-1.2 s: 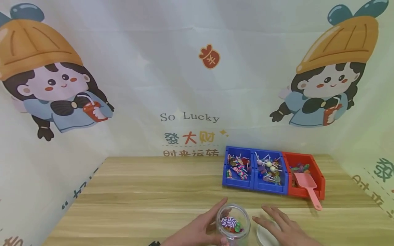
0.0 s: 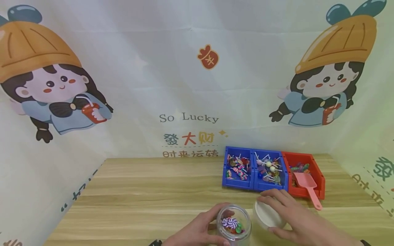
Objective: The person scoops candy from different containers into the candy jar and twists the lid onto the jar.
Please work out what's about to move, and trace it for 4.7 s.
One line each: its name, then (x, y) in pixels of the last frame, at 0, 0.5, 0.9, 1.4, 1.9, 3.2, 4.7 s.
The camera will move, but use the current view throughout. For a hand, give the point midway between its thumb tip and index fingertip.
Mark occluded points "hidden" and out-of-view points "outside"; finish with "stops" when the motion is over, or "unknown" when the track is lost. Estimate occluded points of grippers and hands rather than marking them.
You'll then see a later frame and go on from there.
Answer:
white round jar lid: (270, 213) (248, 223) (240, 220) (239, 222) stops
right hand: (249, 209) (230, 217) (225, 223) (223, 227) (217, 217) (219, 224) (215, 220)

